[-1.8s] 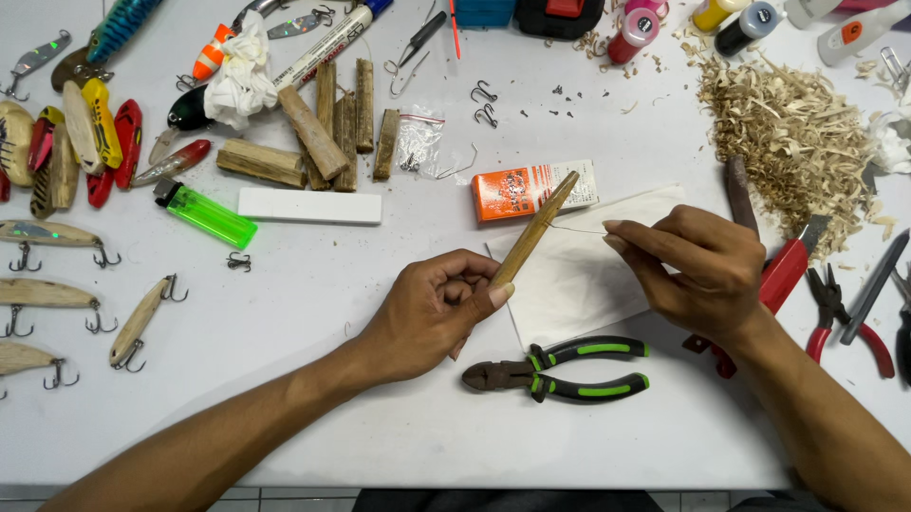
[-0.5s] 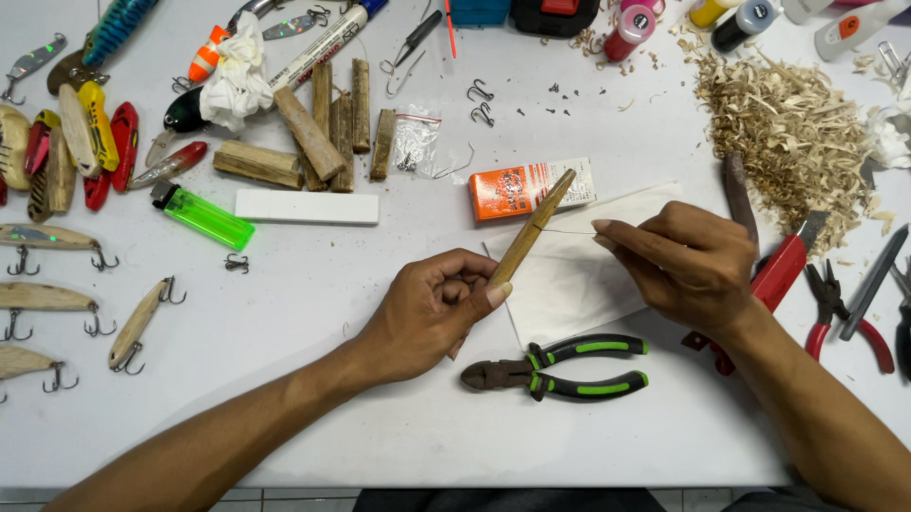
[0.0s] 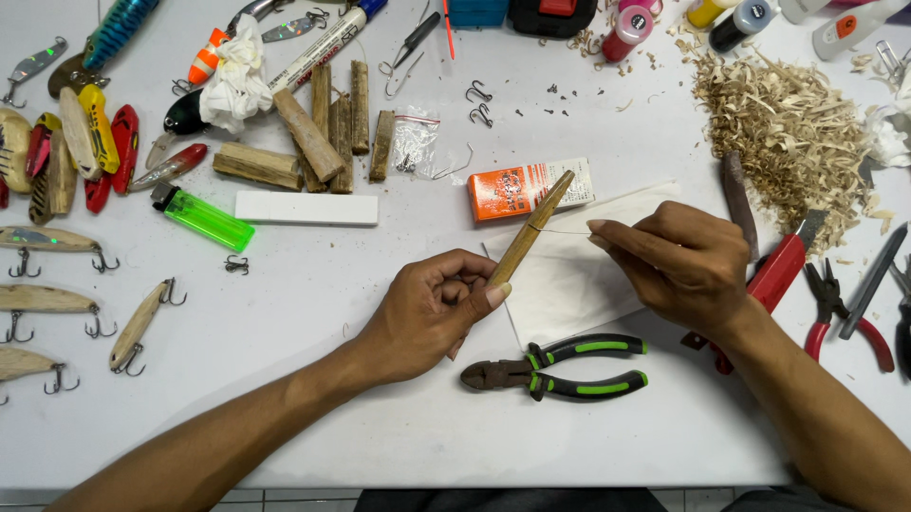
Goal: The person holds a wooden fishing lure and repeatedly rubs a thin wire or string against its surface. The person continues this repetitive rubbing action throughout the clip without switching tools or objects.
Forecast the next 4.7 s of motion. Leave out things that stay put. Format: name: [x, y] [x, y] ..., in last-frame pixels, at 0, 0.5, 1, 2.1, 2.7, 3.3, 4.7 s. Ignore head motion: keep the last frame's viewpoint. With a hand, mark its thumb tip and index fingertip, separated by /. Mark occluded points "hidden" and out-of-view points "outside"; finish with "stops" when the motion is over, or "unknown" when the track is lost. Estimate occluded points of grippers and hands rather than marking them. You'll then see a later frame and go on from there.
carved wooden lure body: [530, 232] [531, 232] [523, 224] [524, 220] [527, 231] [529, 231] [515, 214]
thin bent metal wire: [561, 232] [551, 249] [594, 199] [604, 204] [555, 241] [572, 221] [598, 202]
left hand: [503, 291]/[502, 288] [496, 293]/[502, 282] [500, 286]/[499, 284] [495, 277]/[491, 273] [491, 280]/[494, 273] [489, 279]/[494, 276] [478, 271]/[481, 261]
right hand: [601, 238]/[597, 224] [596, 244]/[587, 247] [630, 200]/[634, 200] [645, 209]/[648, 211] [591, 243]/[588, 246] [609, 225]/[605, 227] [637, 207]/[641, 209]

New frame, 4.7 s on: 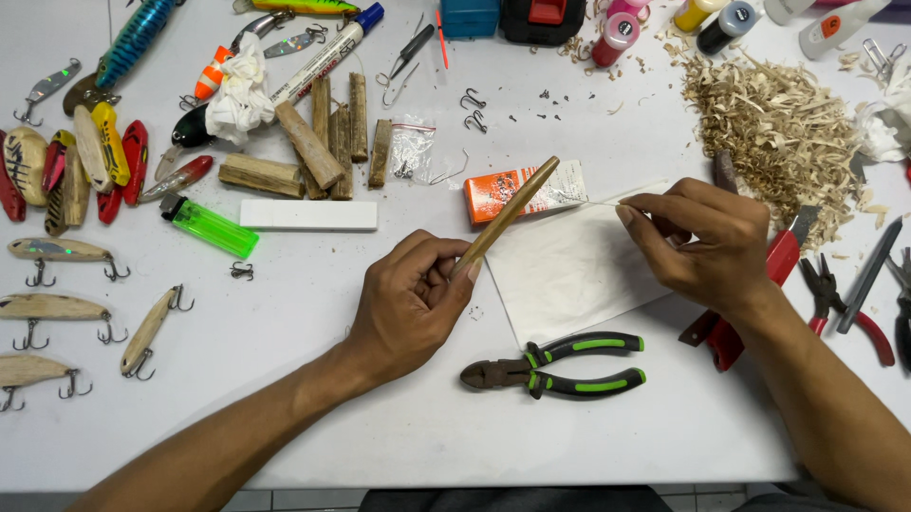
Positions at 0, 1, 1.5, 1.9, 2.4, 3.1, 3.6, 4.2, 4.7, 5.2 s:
carved wooden lure body: [505, 215] [511, 224] [518, 230] [518, 230] [508, 223] stops
thin bent metal wire: [588, 202] [574, 225] [558, 232] [559, 231] [596, 207] [585, 203] [567, 229] [579, 210] [549, 238] [605, 189]
right hand: [625, 205]/[630, 207] [612, 230]/[613, 230] [595, 236]/[591, 238] [595, 236]/[596, 236] [634, 208]/[638, 213] [620, 206]/[625, 208] [603, 233]/[604, 230] [615, 214]/[617, 216] [586, 241]/[581, 241] [641, 197]/[644, 199]

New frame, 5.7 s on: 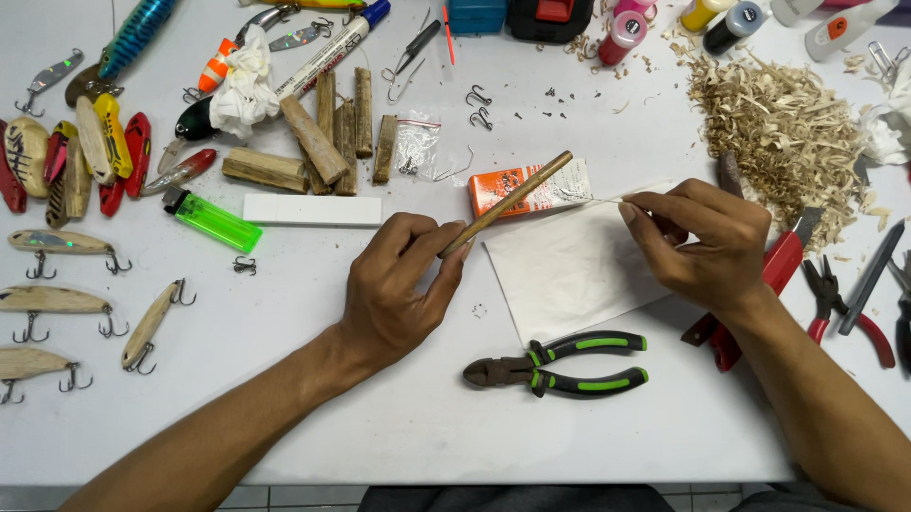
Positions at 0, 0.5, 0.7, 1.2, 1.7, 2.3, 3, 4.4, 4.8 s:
carved wooden lure body: [505, 203] [515, 209] [517, 211] [526, 222] [529, 221] [516, 213] [516, 212] [527, 215] [524, 214]
thin bent metal wire: [591, 199] [587, 199] [594, 201] [569, 236] [575, 224] [608, 204] [588, 198] [592, 204] [614, 187]
left hand: [458, 244]/[457, 226] [462, 243]/[461, 224] [462, 247]/[464, 225] [477, 258]/[475, 237] [480, 256]/[478, 240] [468, 249]/[466, 231] stops
right hand: [627, 201]/[630, 203] [623, 201]/[626, 203] [632, 202]/[636, 207] [610, 240]/[611, 240] [615, 226]/[616, 231] [649, 205]/[652, 212] [627, 200]/[629, 209] [630, 207]/[632, 212] [652, 192]/[654, 197]

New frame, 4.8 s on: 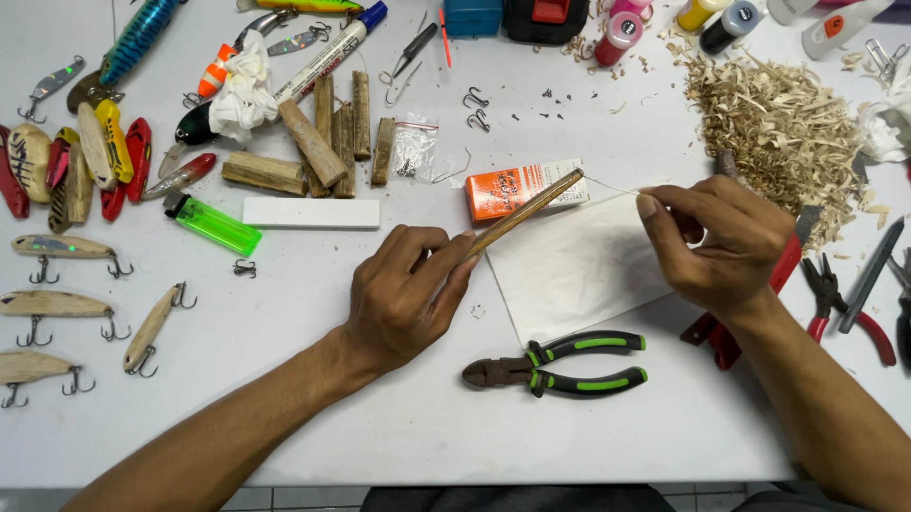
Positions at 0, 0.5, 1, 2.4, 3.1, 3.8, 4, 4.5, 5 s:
carved wooden lure body: [520, 215] [504, 191] [500, 194] [515, 215] [508, 208] [503, 203] [500, 204] [516, 212] [518, 211]
thin bent metal wire: [609, 186] [594, 195] [582, 198] [558, 221] [602, 199] [586, 199] [598, 201] [554, 229] [551, 228]
left hand: [467, 254]/[466, 233] [447, 233]/[447, 212] [446, 243]/[444, 209] [463, 254]/[465, 226] [455, 249]/[456, 218] [458, 251]/[455, 222] [459, 250]/[454, 221] [468, 255]/[473, 236] [465, 254]/[472, 231]
right hand: [648, 191]/[649, 197] [631, 197]/[633, 202] [620, 201]/[622, 205] [594, 225]/[597, 229] [645, 197]/[646, 205] [625, 198]/[625, 205] [640, 200]/[641, 208] [594, 235]/[594, 236] [589, 235]/[584, 235]

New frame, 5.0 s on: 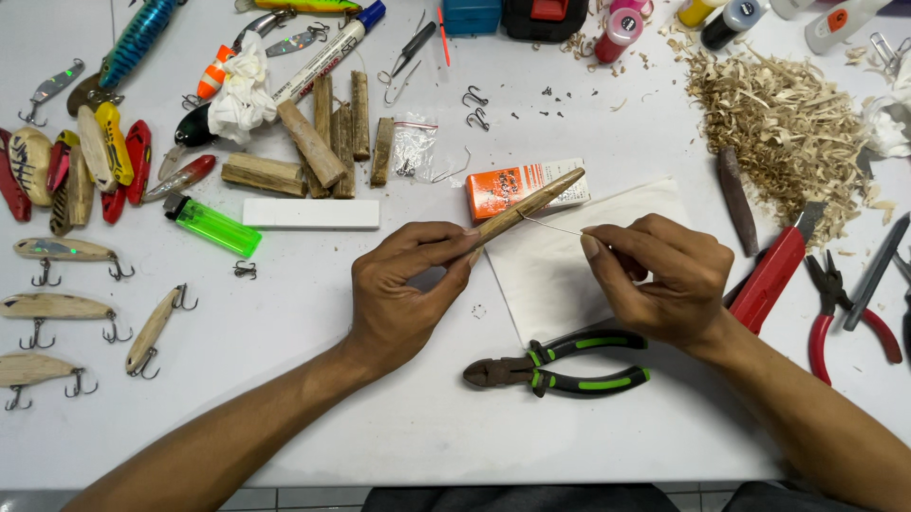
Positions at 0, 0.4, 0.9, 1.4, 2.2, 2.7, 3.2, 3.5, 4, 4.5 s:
carved wooden lure body: [520, 210] [514, 207] [503, 200] [506, 200] [514, 207] [514, 206] [518, 207] [513, 203] stops
thin bent metal wire: [552, 228] [590, 202] [587, 197] [588, 198] [585, 201] [594, 194] [557, 223] [599, 193] [594, 192] [584, 196]
left hand: [466, 255]/[473, 231] [465, 253]/[467, 231] [455, 247]/[456, 222] [457, 249]/[458, 228] [465, 254]/[464, 233] [464, 255]/[463, 232] [465, 255]/[466, 231] [466, 252]/[461, 227] stops
right hand: [591, 234]/[586, 234] [627, 208]/[630, 214] [624, 200]/[628, 206] [625, 200]/[627, 208] [625, 208]/[625, 212] [632, 204]/[633, 207] [592, 230]/[592, 229] [639, 201]/[637, 205] [631, 198]/[633, 203] [623, 199]/[625, 208]

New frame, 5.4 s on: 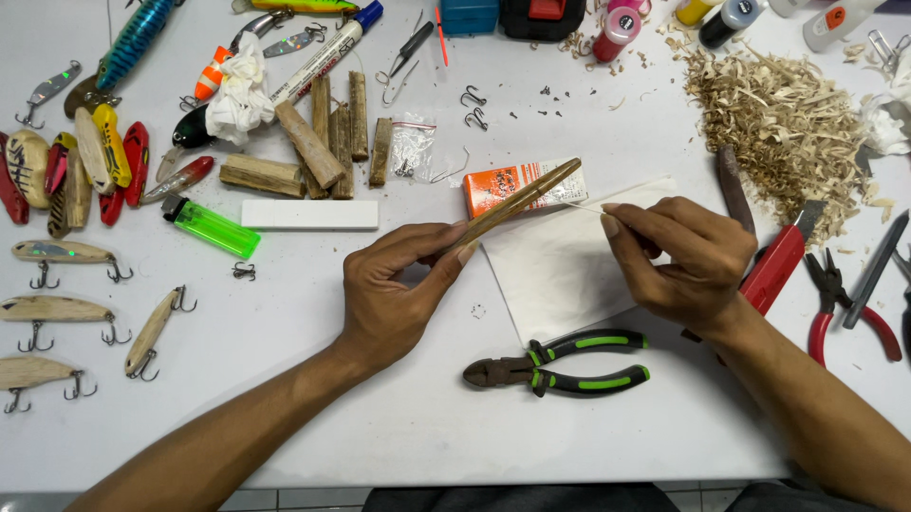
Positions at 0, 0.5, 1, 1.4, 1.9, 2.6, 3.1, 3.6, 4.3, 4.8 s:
carved wooden lure body: [514, 203] [516, 204] [515, 204] [501, 193] [494, 189] [502, 192] [515, 209] [516, 210] [506, 198] [507, 197]
thin bent metal wire: [574, 205] [552, 222] [610, 179] [604, 190] [585, 195] [591, 196] [556, 220] [565, 209] [606, 194] [587, 196]
left hand: [465, 254]/[460, 227] [464, 251]/[462, 227] [464, 253]/[461, 227] [454, 245]/[449, 222] [452, 243]/[441, 212] [453, 246]/[446, 219] [467, 255]/[466, 234] [467, 255]/[468, 234] [458, 248]/[455, 222] [456, 246]/[454, 221]
right hand: [611, 210]/[612, 213] [592, 229]/[588, 231] [650, 186]/[649, 189] [645, 189]/[647, 196] [624, 197]/[625, 200] [630, 200]/[633, 205] [595, 226]/[596, 226] [606, 217]/[605, 219] [647, 196]/[650, 204] [627, 198]/[629, 205]

